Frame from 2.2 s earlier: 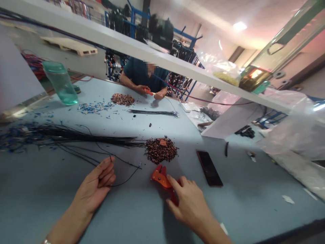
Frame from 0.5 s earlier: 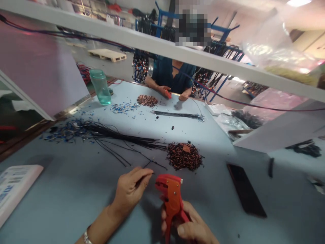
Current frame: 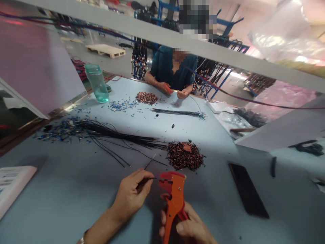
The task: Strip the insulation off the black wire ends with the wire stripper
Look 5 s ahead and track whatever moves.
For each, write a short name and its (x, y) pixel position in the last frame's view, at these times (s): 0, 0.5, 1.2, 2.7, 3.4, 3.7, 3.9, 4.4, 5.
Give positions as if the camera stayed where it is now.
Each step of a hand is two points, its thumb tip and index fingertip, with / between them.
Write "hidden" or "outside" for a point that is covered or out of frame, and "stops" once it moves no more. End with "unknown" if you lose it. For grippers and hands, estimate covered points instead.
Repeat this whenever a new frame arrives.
thin black wire: (147, 179) (148, 181) (148, 184) (148, 185) (149, 186) (149, 183) (148, 181) (149, 182) (149, 185)
left hand: (151, 180)/(154, 182) (151, 181)/(155, 183) (152, 184)/(155, 189) (151, 184)/(154, 190) (154, 185)/(157, 189) (153, 183)/(156, 187) (152, 181)/(155, 184) (153, 182)/(155, 186) (152, 184)/(153, 190)
right hand: (178, 234)/(163, 201) (176, 243)/(161, 217) (171, 231)/(160, 211) (170, 230)/(166, 222) (168, 223)/(168, 230) (169, 222)/(167, 223) (173, 219)/(168, 213) (170, 233)/(161, 215) (170, 233)/(162, 218)

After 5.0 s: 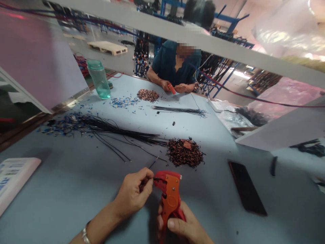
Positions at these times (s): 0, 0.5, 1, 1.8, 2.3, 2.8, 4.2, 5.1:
left hand: (152, 178)/(153, 184) (153, 178)/(154, 184) (154, 179)/(156, 183) (153, 175)/(154, 181) (153, 178)/(153, 184) (152, 180)/(155, 185) (154, 178)/(159, 179) (153, 175)/(155, 179)
right hand: (169, 224)/(160, 210) (166, 219)/(163, 216) (165, 215)/(166, 223) (168, 222)/(160, 206) (167, 228)/(160, 211) (167, 223)/(164, 215) (166, 214)/(166, 221) (170, 219)/(162, 203)

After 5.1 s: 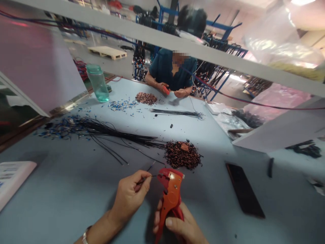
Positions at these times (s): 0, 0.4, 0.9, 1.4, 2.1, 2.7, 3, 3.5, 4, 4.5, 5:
right hand: (167, 222)/(159, 207) (165, 229)/(157, 211) (164, 227)/(158, 214) (162, 219)/(162, 224) (169, 218)/(162, 204) (166, 224)/(154, 210) (165, 223)/(155, 210) (166, 222)/(160, 216) (166, 221)/(161, 217) (167, 219)/(162, 217) (166, 217)/(164, 224)

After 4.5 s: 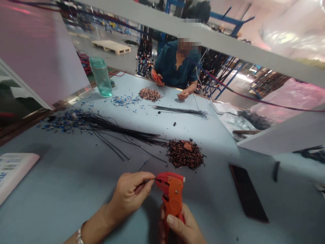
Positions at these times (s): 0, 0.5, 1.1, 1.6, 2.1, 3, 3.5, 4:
red and orange wire stripper: (175, 203) (175, 201) (178, 197) (177, 195) (173, 198) (172, 202) (172, 202) (174, 198)
thin black wire: (149, 180) (149, 181) (148, 177) (149, 174) (148, 174) (148, 179) (148, 179) (148, 176)
left hand: (152, 179)/(156, 182) (153, 179)/(157, 183) (151, 176)/(155, 179) (151, 175)/(154, 176) (153, 175)/(154, 177) (152, 179)/(156, 182) (152, 178)/(156, 183) (155, 176)/(154, 181)
right hand: (168, 218)/(163, 215) (167, 216)/(165, 222) (172, 212)/(170, 215) (172, 216)/(164, 200) (168, 224)/(159, 205) (165, 233)/(157, 210) (166, 228)/(158, 212) (170, 224)/(162, 206)

